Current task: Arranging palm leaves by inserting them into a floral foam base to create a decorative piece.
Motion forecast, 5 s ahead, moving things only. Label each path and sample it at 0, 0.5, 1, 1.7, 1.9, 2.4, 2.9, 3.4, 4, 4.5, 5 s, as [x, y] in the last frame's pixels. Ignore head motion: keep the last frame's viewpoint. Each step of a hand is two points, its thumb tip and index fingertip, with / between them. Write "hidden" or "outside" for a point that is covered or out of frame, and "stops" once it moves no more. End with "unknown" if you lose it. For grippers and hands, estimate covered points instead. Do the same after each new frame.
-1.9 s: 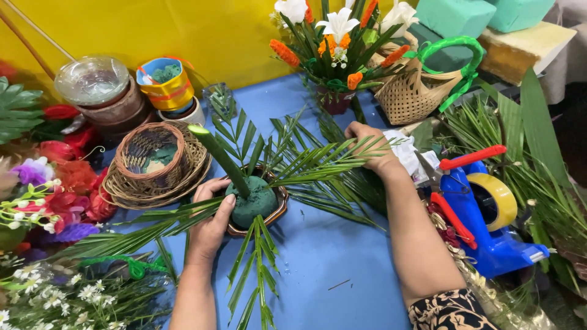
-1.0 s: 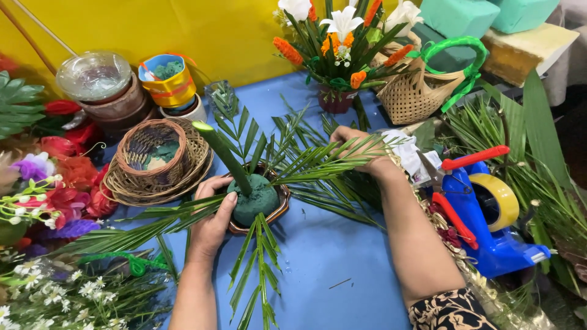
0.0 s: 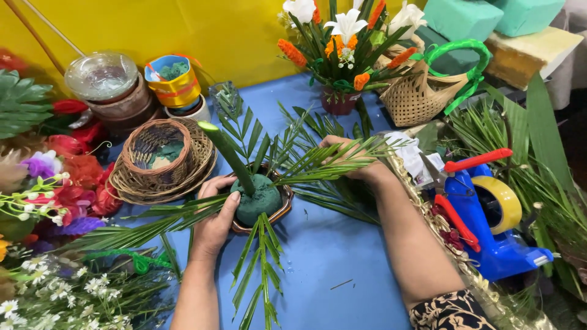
small light green palm frond: [316, 130] [329, 124] [356, 117] [367, 65] [340, 73] [238, 86] [188, 123] [184, 129] [184, 134] [181, 134] [186, 135]
left hand: [236, 193]/[234, 181] [245, 203]/[232, 174] [247, 202]/[231, 171] [242, 206]/[236, 179] [247, 204]/[237, 179] [248, 204]/[237, 178] [249, 203]/[230, 174] stops
right hand: [324, 163]/[320, 154] [346, 157]/[348, 151] [397, 144]/[398, 140] [351, 139]/[357, 125] [314, 146]/[313, 136] [249, 125]/[251, 126] [220, 158]/[225, 155] [214, 153]/[225, 160] [218, 162]/[226, 162] [214, 158]/[221, 156] [216, 155]/[220, 155]

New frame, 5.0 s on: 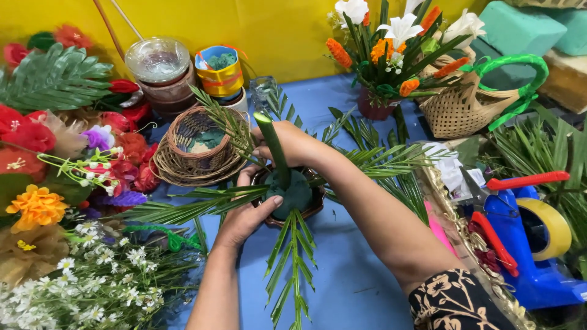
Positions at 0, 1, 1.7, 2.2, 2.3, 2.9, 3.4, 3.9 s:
small light green palm frond: [229, 124] [228, 131] [230, 133] [231, 136] [231, 136] [231, 138] [231, 141] [230, 143]
right hand: [255, 147]/[258, 146] [256, 157]/[261, 156] [259, 162]/[267, 159] [259, 164]/[266, 161] stops

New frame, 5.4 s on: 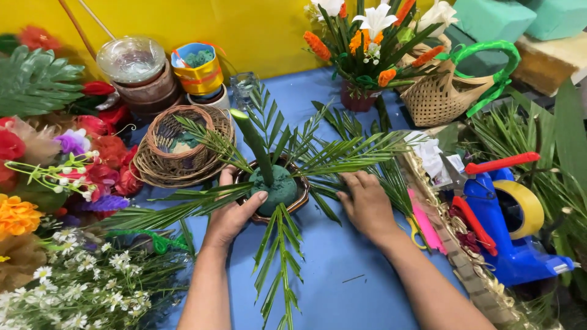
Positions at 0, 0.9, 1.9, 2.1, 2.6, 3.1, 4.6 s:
long-stemmed dark palm frond: [390, 181] [396, 179] [378, 186] [370, 197] [371, 203] [372, 205] [389, 195]
left hand: [274, 194]/[246, 165] [273, 192]/[248, 163] [271, 192]/[242, 164] [276, 190]/[245, 161] [275, 189]/[244, 159] [273, 192]/[243, 162] [228, 197]/[219, 184]
right hand: [340, 193]/[343, 175] [351, 200]/[353, 180] [385, 169]/[390, 163] [370, 174]/[367, 173] [369, 182]/[374, 173] [369, 181]/[372, 176] [342, 195]/[342, 187]

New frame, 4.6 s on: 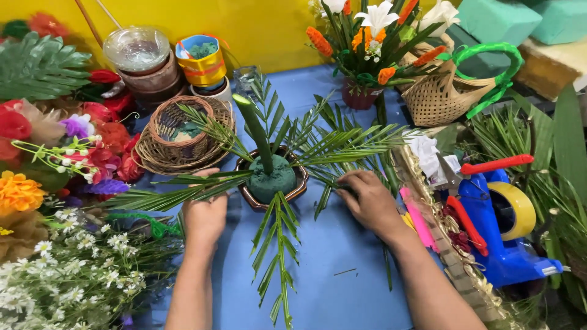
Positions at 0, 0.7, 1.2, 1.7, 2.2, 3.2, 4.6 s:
dark green trimmed palm frond: hidden [213, 211] [250, 285] [365, 310] [380, 277] [381, 187] [370, 182]
left hand: [227, 188]/[218, 175] [208, 248]/[209, 238] [237, 321]/[232, 317] [344, 314]/[340, 304] [357, 299]/[350, 283] [192, 266]/[193, 250] [261, 178]/[230, 165]
right hand: [338, 191]/[339, 183] [332, 202]/[332, 192] [332, 203]/[329, 193] [354, 211]/[346, 211] [392, 274]/[358, 275] [390, 199]/[376, 177] [369, 179]/[367, 172]

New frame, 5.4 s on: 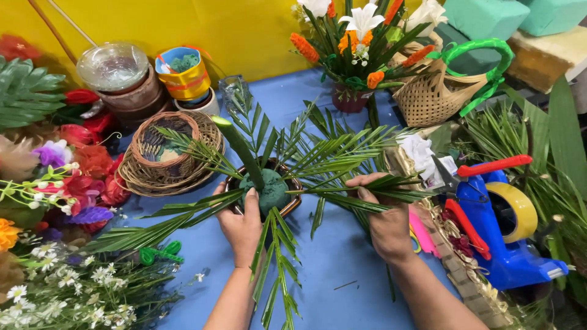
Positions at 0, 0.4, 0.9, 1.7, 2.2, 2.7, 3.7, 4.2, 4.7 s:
dark green trimmed palm frond: [369, 192] [368, 191] [366, 191] [361, 197] [361, 198] [360, 199] [341, 204] stops
right hand: [360, 185]/[363, 184] [358, 184]/[359, 185] [354, 188]/[355, 185] [351, 194]/[352, 198] [348, 195]/[348, 201] [347, 197]/[347, 197] [329, 200]/[330, 200] [324, 205]/[334, 191] [329, 200]/[330, 200]

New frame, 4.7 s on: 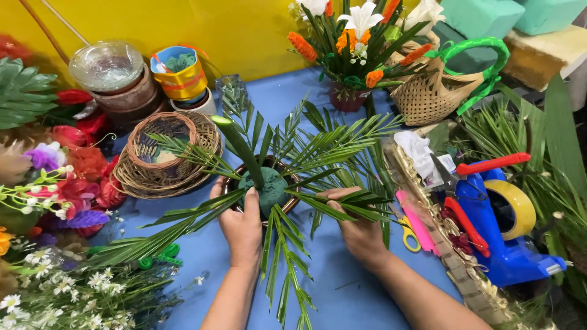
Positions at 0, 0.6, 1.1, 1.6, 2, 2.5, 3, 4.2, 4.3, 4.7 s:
dark green trimmed palm frond: [340, 204] [365, 208] [363, 206] [357, 207] [349, 212] [340, 206] [339, 209] [336, 206] stops
left hand: [251, 190]/[219, 180] [250, 191]/[219, 181] [250, 191]/[219, 182] [250, 192]/[218, 181] [251, 191]/[219, 181] [251, 191]/[219, 181] [251, 191]/[219, 181] [251, 192]/[220, 180] [255, 193]/[222, 180] [264, 192]/[223, 179]
right hand: [329, 200]/[330, 200] [354, 201]/[354, 204] [354, 201]/[352, 205] [351, 199]/[349, 204] [339, 205]/[341, 205] [329, 200]/[329, 200] [325, 202]/[323, 202] [321, 203]/[313, 194] stops

